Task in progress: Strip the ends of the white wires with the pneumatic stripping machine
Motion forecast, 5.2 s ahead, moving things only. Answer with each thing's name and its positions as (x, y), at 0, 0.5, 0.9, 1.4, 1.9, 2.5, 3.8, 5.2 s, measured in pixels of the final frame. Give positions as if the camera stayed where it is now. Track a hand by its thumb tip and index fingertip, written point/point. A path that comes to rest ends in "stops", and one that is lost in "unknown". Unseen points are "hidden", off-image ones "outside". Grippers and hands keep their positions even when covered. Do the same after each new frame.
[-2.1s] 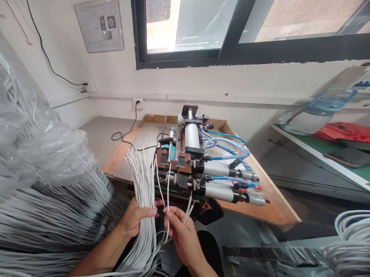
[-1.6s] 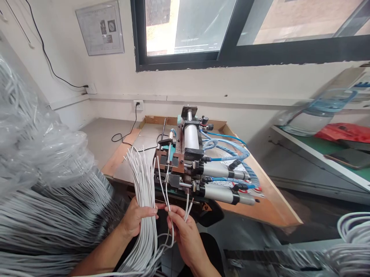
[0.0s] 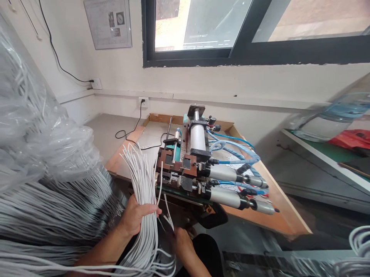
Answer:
large bundle of white wires: (147, 200) (146, 198) (148, 194) (152, 198) (149, 196) (148, 189) (150, 201) (150, 195)
small bunch of white wires: hidden (170, 194) (175, 195) (173, 196) (183, 206) (185, 204) (183, 201) (177, 199)
left hand: (157, 208)/(157, 204) (159, 205)/(157, 200) (161, 202)/(156, 198) (166, 208)/(165, 198) (160, 201)/(159, 197) (158, 194)/(156, 192) (162, 208)/(159, 203) (163, 203)/(162, 197)
right hand: (165, 225)/(168, 229) (170, 193)/(166, 197) (175, 192)/(172, 197) (166, 193)/(161, 194) (171, 194)/(168, 195) (171, 192)/(169, 193) (174, 188)/(169, 190) (168, 188)/(163, 192)

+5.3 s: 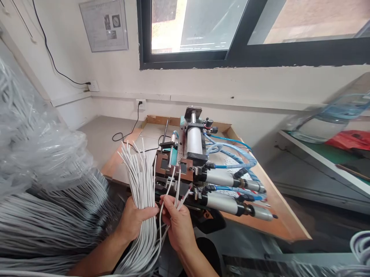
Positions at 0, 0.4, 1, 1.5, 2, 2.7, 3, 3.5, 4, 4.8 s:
large bundle of white wires: (145, 202) (143, 204) (143, 210) (140, 206) (138, 201) (140, 199) (141, 196) (140, 195) (140, 199) (146, 189)
small bunch of white wires: (176, 207) (178, 206) (177, 215) (179, 211) (174, 235) (179, 241) (183, 215) (181, 211) (179, 231) hidden
left hand: (158, 210)/(156, 205) (156, 211)/(154, 207) (156, 219)/(155, 217) (153, 213)/(150, 208) (150, 206)/(149, 202) (152, 204)/(149, 198) (152, 199)/(150, 194) (151, 198)/(149, 194) (151, 202)/(149, 197) (155, 189)/(154, 185)
right hand: (165, 197)/(162, 200) (167, 194)/(164, 199) (166, 203)/(161, 208) (167, 202)/(161, 206) (162, 226)/(156, 231) (164, 231)/(161, 231) (172, 203)/(167, 205) (171, 199)/(165, 203) (164, 229)/(168, 223) (170, 194)/(170, 203)

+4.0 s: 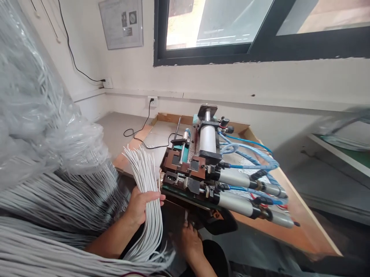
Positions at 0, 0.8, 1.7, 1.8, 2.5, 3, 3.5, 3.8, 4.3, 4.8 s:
large bundle of white wires: (150, 189) (156, 180) (157, 192) (156, 191) (157, 196) (155, 194) (157, 199) (155, 194) (157, 198) (155, 195)
small bunch of white wires: hidden (180, 192) (185, 203) (186, 202) (187, 209) (190, 219) (185, 210) (189, 214) (185, 208) (190, 210)
left hand: (161, 193)/(158, 188) (165, 181)/(165, 177) (169, 198)/(168, 194) (168, 197)/(167, 192) (169, 205)/(169, 197) (167, 201)/(164, 197) (170, 208)/(168, 202) (165, 201)/(165, 197) (170, 208)/(168, 202) (167, 203)/(166, 199)
right hand: (171, 222)/(175, 216) (180, 187)/(179, 196) (178, 191)/(175, 195) (179, 190)/(176, 195) (176, 194)/(172, 197) (176, 204)/(175, 212) (173, 198)/(168, 204) (176, 200)/(173, 208) (171, 198)/(167, 202) (178, 197)/(175, 203)

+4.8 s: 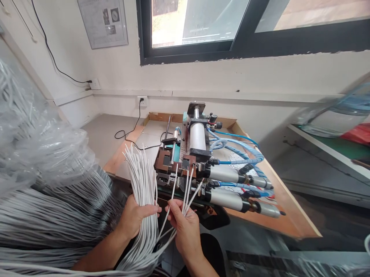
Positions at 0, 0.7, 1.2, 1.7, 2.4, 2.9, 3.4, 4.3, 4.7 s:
small bunch of white wires: (183, 212) (176, 208) (182, 205) (176, 203) (177, 203) (182, 207) stops
right hand: (171, 201)/(167, 206) (162, 201)/(159, 202) (169, 193)/(170, 199) (163, 195)/(161, 199) (162, 197)/(160, 199) (167, 198)/(167, 204) (167, 197)/(166, 200) (168, 195)/(164, 199) (170, 194)/(168, 200)

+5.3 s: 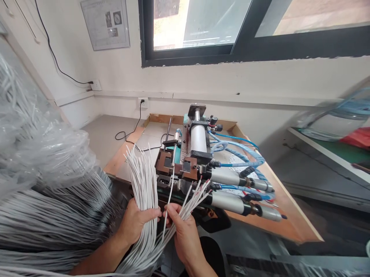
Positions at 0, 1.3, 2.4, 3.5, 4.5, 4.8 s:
large bundle of white wires: (147, 204) (143, 209) (147, 214) (142, 210) (145, 198) (144, 197)
small bunch of white wires: (183, 215) (187, 225) (177, 206) (180, 220) (184, 243) (186, 244)
left hand: (160, 212)/(160, 207) (156, 219)/(154, 215) (160, 230)/(159, 212) (156, 220)/(154, 217) (158, 205)/(155, 197) (158, 204)/(154, 198)
right hand: (168, 204)/(166, 211) (170, 213)/(169, 213) (171, 191)/(164, 195) (168, 211)/(166, 221) (175, 233)/(171, 237) (186, 236)/(188, 246)

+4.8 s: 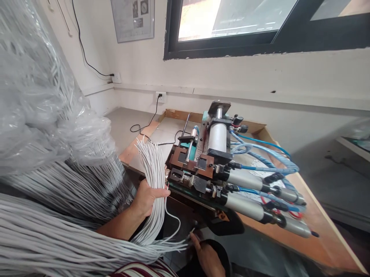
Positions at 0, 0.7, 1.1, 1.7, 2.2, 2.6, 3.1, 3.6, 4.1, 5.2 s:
large bundle of white wires: (157, 185) (160, 183) (159, 182) (161, 187) (157, 187) (159, 185) (158, 183) (164, 181) (164, 180) (161, 186)
single white wire: (171, 215) (185, 188) (184, 187) (179, 198) (182, 205) (187, 204) hidden hidden hidden hidden
single white wire: hidden hidden hidden hidden (183, 192) (184, 188) (176, 227) hidden hidden hidden
single white wire: hidden hidden hidden hidden hidden hidden hidden (180, 191) (183, 188) (193, 194)
single white wire: hidden hidden hidden hidden hidden hidden hidden hidden (175, 174) (183, 190)
left hand: (170, 193)/(167, 187) (172, 188)/(170, 186) (171, 189)/(169, 187) (174, 195)/(171, 186) (170, 193)/(167, 188) (172, 191)/(170, 188) (172, 189)/(169, 184) (177, 186)/(175, 184) (176, 182)/(172, 177) (175, 192)/(171, 189)
right hand: (192, 230)/(193, 239) (185, 188)/(178, 189) (184, 184)/(178, 186) (179, 199)/(173, 194) (180, 192)/(177, 202) (183, 188)/(182, 202) (177, 211)/(175, 212) (179, 193)/(176, 194) (184, 186)/(181, 188) (185, 182)/(181, 185)

